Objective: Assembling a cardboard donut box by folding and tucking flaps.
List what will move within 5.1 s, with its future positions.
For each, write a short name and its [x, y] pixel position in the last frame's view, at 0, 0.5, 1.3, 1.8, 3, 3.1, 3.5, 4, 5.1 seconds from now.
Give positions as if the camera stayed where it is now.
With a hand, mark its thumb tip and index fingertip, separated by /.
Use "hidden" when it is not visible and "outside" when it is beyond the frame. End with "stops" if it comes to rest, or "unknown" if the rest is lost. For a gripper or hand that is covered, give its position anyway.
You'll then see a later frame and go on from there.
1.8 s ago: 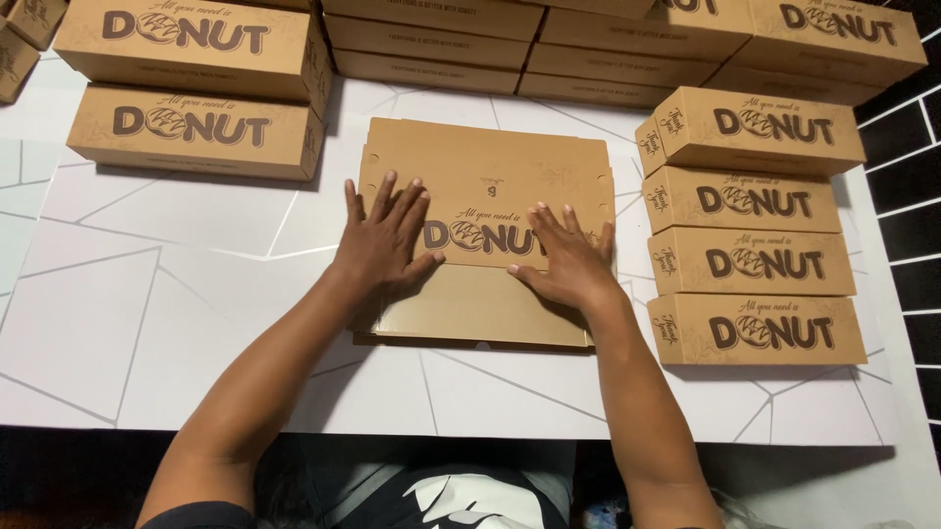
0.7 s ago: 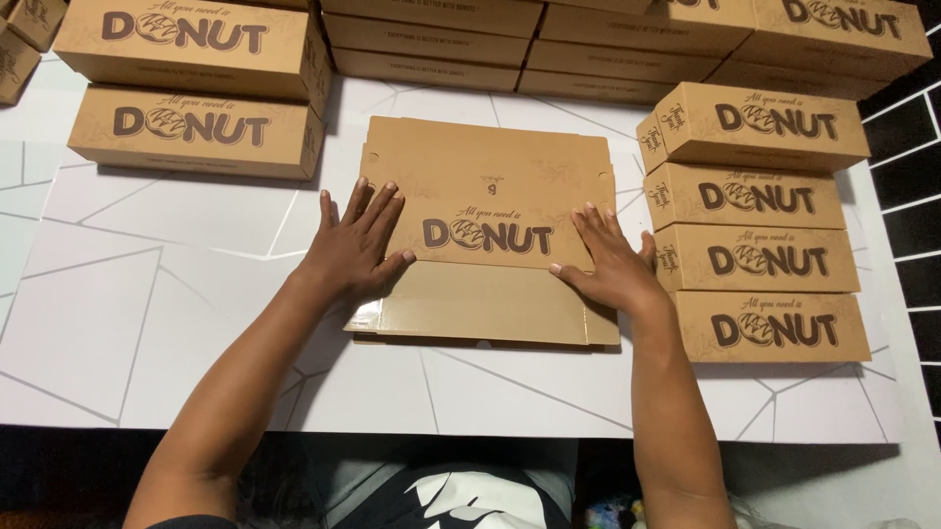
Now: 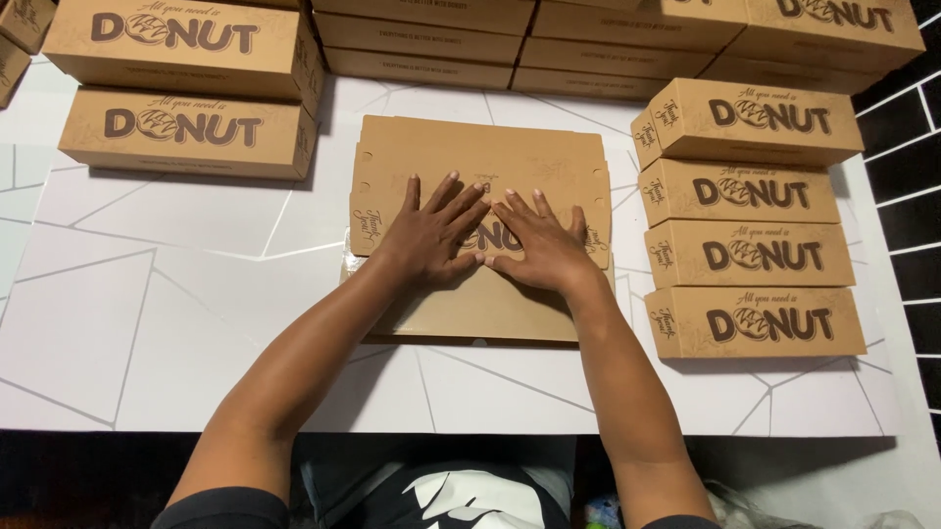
left hand: [484, 256]/[489, 202] [448, 252]/[441, 201] [485, 259]/[483, 205] [442, 250]/[435, 199] [450, 259]/[443, 205] [431, 255]/[423, 202] [409, 254]/[397, 199] [411, 304]/[412, 253] [426, 289]/[451, 276]
right hand: [486, 262]/[495, 206] [531, 260]/[547, 209] [483, 263]/[493, 204] [538, 262]/[553, 209] [524, 262]/[535, 209] [538, 264]/[553, 211] [554, 269]/[572, 216] [555, 300]/[562, 252] [547, 291]/[537, 280]

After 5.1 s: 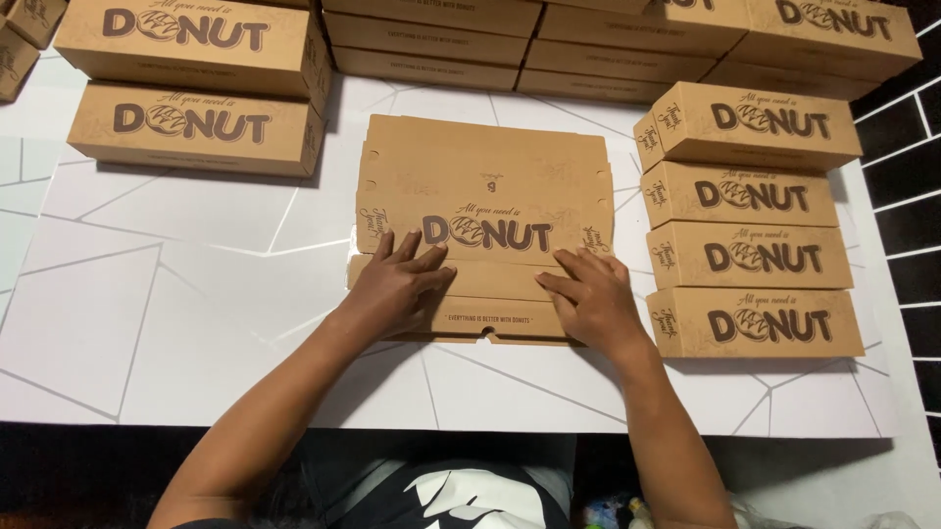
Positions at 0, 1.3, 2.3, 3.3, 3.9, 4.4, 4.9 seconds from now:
left hand: [430, 289]/[454, 276] [427, 291]/[427, 261] [417, 339]/[411, 290] [390, 339]/[407, 296] [444, 338]/[465, 298] [400, 332]/[419, 294] [438, 336]/[458, 299]
right hand: [549, 292]/[539, 281] [563, 300]/[557, 282] [561, 335]/[566, 302] [566, 332]/[559, 304] [488, 329]/[478, 300] [548, 334]/[543, 304] [510, 334]/[500, 302]

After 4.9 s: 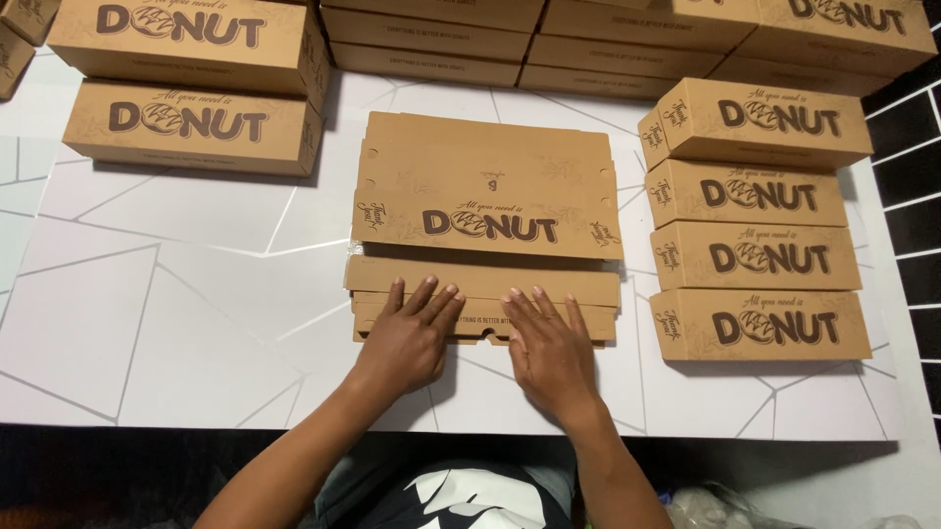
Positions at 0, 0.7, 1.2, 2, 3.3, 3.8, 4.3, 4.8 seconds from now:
flat cardboard donut box blank: [487, 248] [487, 248] [488, 249] [490, 241] [493, 196] stops
left hand: [440, 337]/[460, 299] [462, 336]/[483, 303] [405, 304]/[409, 281] [401, 278]/[409, 256] [423, 183]/[424, 165] [469, 244]/[463, 183] [474, 235]/[470, 187] [465, 238]/[456, 182]
right hand: [512, 335]/[503, 303] [488, 329]/[484, 303] [569, 315]/[556, 294] [580, 290]/[564, 270] [557, 199]/[559, 175] [525, 212]/[531, 188] [513, 218]/[526, 186] [526, 223]/[541, 191]

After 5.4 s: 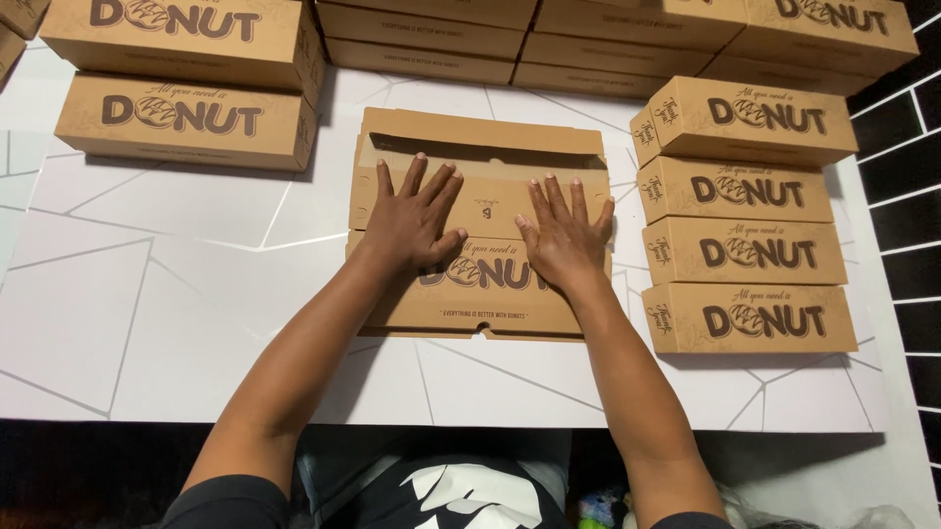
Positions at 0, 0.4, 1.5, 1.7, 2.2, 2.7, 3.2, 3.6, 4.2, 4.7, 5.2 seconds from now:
left hand: [463, 233]/[457, 179] [472, 235]/[470, 178] [459, 233]/[452, 175] [475, 233]/[478, 177] [443, 230]/[442, 177] [465, 235]/[465, 181] [482, 236]/[483, 185] [438, 229]/[439, 177] [452, 224]/[449, 177] [483, 230]/[482, 182] [464, 232]/[461, 182]
right hand: [519, 216]/[533, 187] [495, 224]/[509, 189] [507, 234]/[512, 190] [491, 229]/[493, 190] [525, 233]/[528, 194] [510, 232]/[514, 194] [488, 233]/[490, 194] [542, 236]/[546, 194] [534, 232]/[539, 192] [498, 227]/[505, 188] [522, 232]/[529, 188]

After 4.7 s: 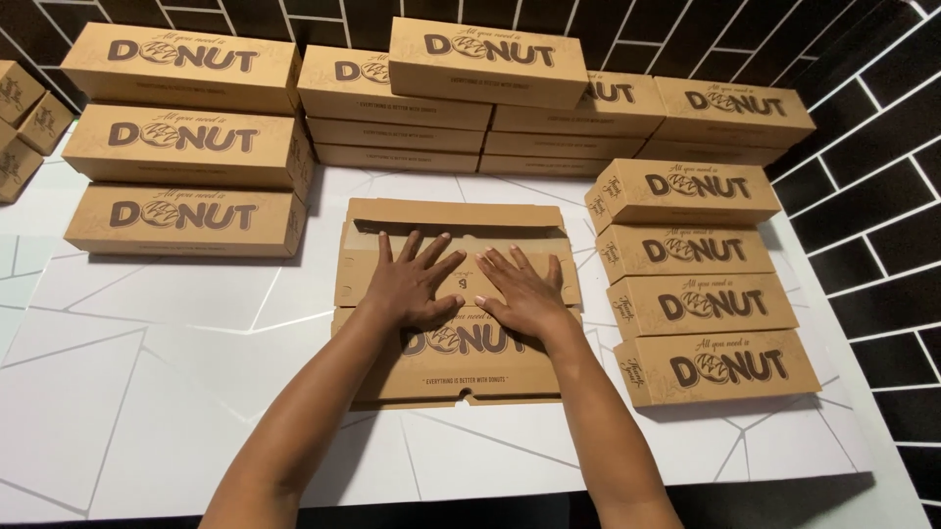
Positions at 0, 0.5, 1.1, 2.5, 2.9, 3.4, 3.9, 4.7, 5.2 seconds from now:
left hand: [462, 301]/[459, 257] [444, 304]/[440, 258] [423, 300]/[421, 256] [426, 298]/[424, 254] [454, 305]/[452, 260] [406, 303]/[396, 250] [398, 302]/[384, 250] [396, 306]/[382, 249] [377, 312]/[339, 237]
right hand: [476, 297]/[480, 262] [498, 301]/[502, 260] [513, 301]/[520, 262] [498, 296]/[500, 263] [463, 300]/[465, 264] [514, 298]/[518, 266] [511, 299]/[519, 266] [510, 297]/[516, 263] [525, 310]/[541, 259]

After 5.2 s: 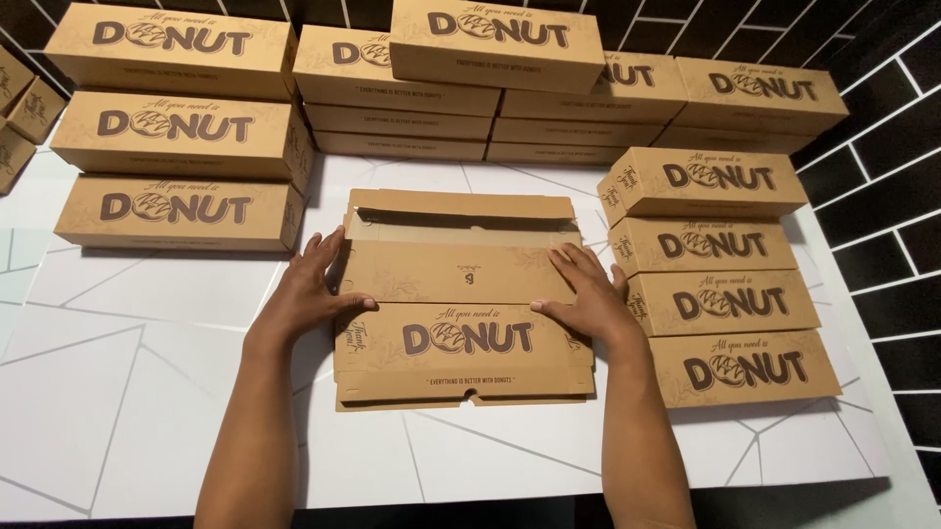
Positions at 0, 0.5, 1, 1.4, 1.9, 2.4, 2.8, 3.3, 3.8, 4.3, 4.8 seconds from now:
left hand: [380, 309]/[340, 230] [349, 274]/[323, 216] [355, 291]/[335, 222] [354, 288]/[364, 275] [366, 334]/[371, 292] [373, 338]/[375, 289] [393, 330]/[388, 297] [383, 330]/[379, 294] [354, 346]/[374, 327] [353, 342]/[371, 330] [348, 354]/[372, 338]
right hand: [533, 306]/[550, 254] [529, 310]/[557, 239] [553, 297]/[562, 267] [568, 294]/[557, 287] [544, 334]/[546, 290] [540, 327]/[545, 292] [531, 327]/[538, 292] [528, 326]/[540, 291] [562, 336]/[562, 322] [570, 336]/[564, 328] [581, 346]/[564, 340]

